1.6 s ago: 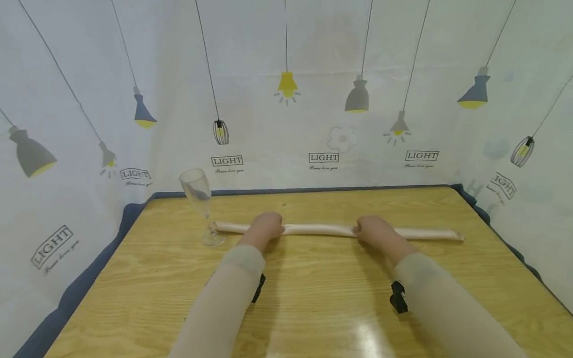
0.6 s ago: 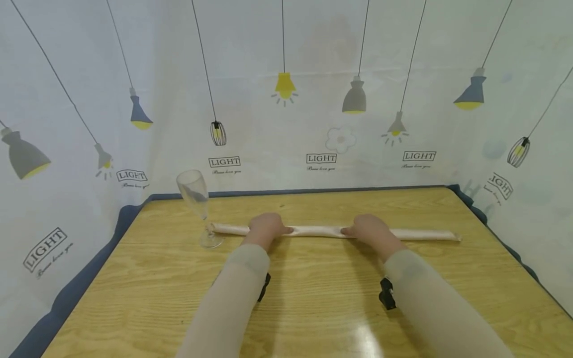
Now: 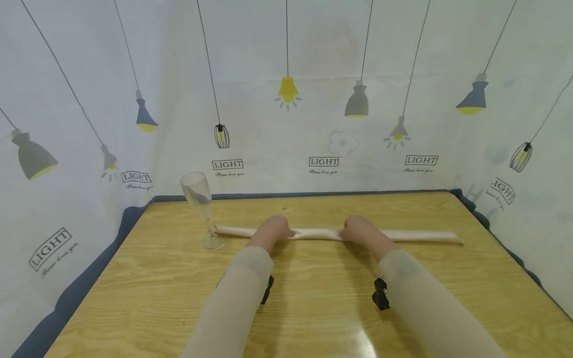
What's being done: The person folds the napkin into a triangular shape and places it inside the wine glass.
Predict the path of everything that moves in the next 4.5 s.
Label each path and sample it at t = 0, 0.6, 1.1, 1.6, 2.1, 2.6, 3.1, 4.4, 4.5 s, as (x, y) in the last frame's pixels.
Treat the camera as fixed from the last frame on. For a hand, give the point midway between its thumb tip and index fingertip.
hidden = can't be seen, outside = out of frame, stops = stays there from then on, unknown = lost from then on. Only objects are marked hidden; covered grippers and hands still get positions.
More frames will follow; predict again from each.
cream cloth napkin: (326, 234) (322, 234) (321, 234) (318, 234) stops
left hand: (292, 231) (297, 230) (301, 231) (303, 225) (305, 229) stops
right hand: (340, 231) (334, 230) (332, 232) (326, 230) stops

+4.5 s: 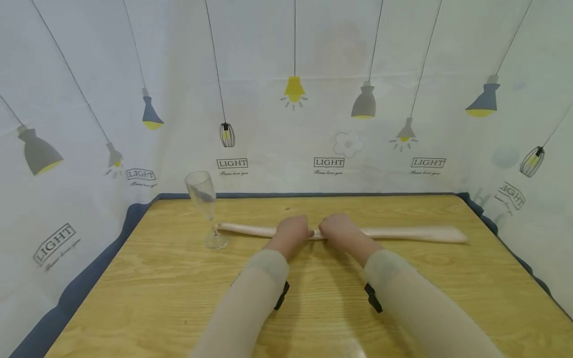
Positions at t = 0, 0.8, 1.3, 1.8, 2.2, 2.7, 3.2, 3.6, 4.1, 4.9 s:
cream cloth napkin: (318, 235) (326, 231) (324, 216) (329, 196) (333, 183) (332, 177) (328, 184) (326, 188) stops
left hand: (309, 230) (318, 231) (317, 218) (321, 199) (327, 185) (329, 176) (332, 171) (330, 181) (335, 188) (336, 189)
right hand: (327, 233) (331, 232) (328, 220) (334, 198) (338, 186) (338, 178) (341, 168) (338, 167) (335, 168) (333, 166)

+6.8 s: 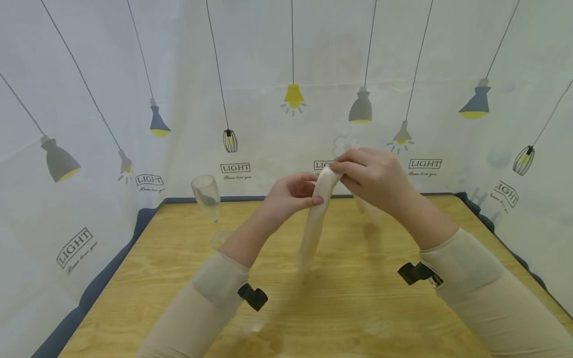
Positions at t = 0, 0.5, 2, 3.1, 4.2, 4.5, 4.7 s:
cream cloth napkin: (323, 189) (328, 189) (334, 196) (316, 200) (318, 196) (320, 194) (322, 193)
left hand: (323, 191) (332, 192) (332, 181) (316, 175) (309, 167) (304, 173) (297, 178)
right hand: (330, 170) (333, 167) (333, 164) (325, 171) (313, 189) (314, 191) (317, 195)

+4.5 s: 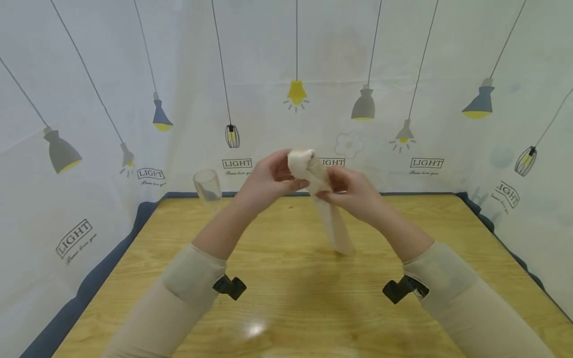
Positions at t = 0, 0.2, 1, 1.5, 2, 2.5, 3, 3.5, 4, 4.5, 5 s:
cream cloth napkin: (322, 191) (325, 190) (340, 199) (339, 205) (337, 207) (338, 209) (342, 204) (345, 198) (350, 198) (360, 196) (365, 189)
clear wine glass: (211, 196) (211, 196) (211, 196) (211, 196) (216, 202) (220, 201) (244, 204) (280, 208) (303, 214) (317, 221) (318, 223)
left hand: (307, 170) (300, 175) (253, 200) (220, 179) (211, 180) (218, 179) (244, 180) (282, 184) (306, 191) (321, 197) (322, 199)
right hand: (317, 188) (319, 192) (336, 203) (336, 207) (335, 212) (337, 210) (340, 202) (345, 198) (348, 198) (360, 195) (365, 187)

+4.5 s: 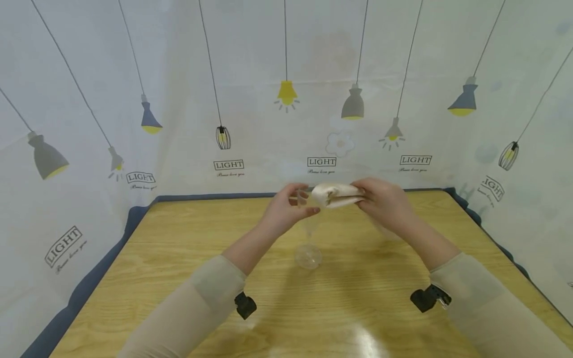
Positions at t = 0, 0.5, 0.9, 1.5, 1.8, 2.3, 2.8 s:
cream cloth napkin: (351, 194) (356, 187) (356, 178) (348, 172) (340, 169) (334, 171) (334, 161)
left hand: (313, 196) (314, 198) (312, 186) (321, 156) (328, 156) (330, 163) (331, 159)
right hand: (351, 193) (356, 185) (354, 177) (345, 168) (339, 164) (332, 163) (332, 156)

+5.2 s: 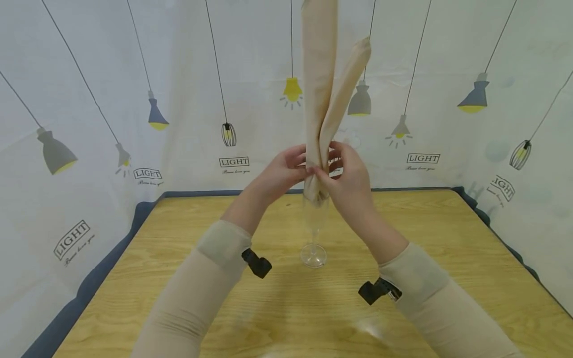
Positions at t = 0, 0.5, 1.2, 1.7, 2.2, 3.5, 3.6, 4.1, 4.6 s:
cream cloth napkin: (323, 111) (319, 119) (314, 127) (315, 135) (315, 136) (317, 130) stops
left hand: (318, 157) (316, 165) (314, 174) (315, 178) (311, 190) (321, 186) (321, 185) (315, 167) (313, 163)
right hand: (318, 157) (317, 164) (315, 172) (317, 178) (316, 178) (319, 167) (318, 166) (317, 161) (317, 154)

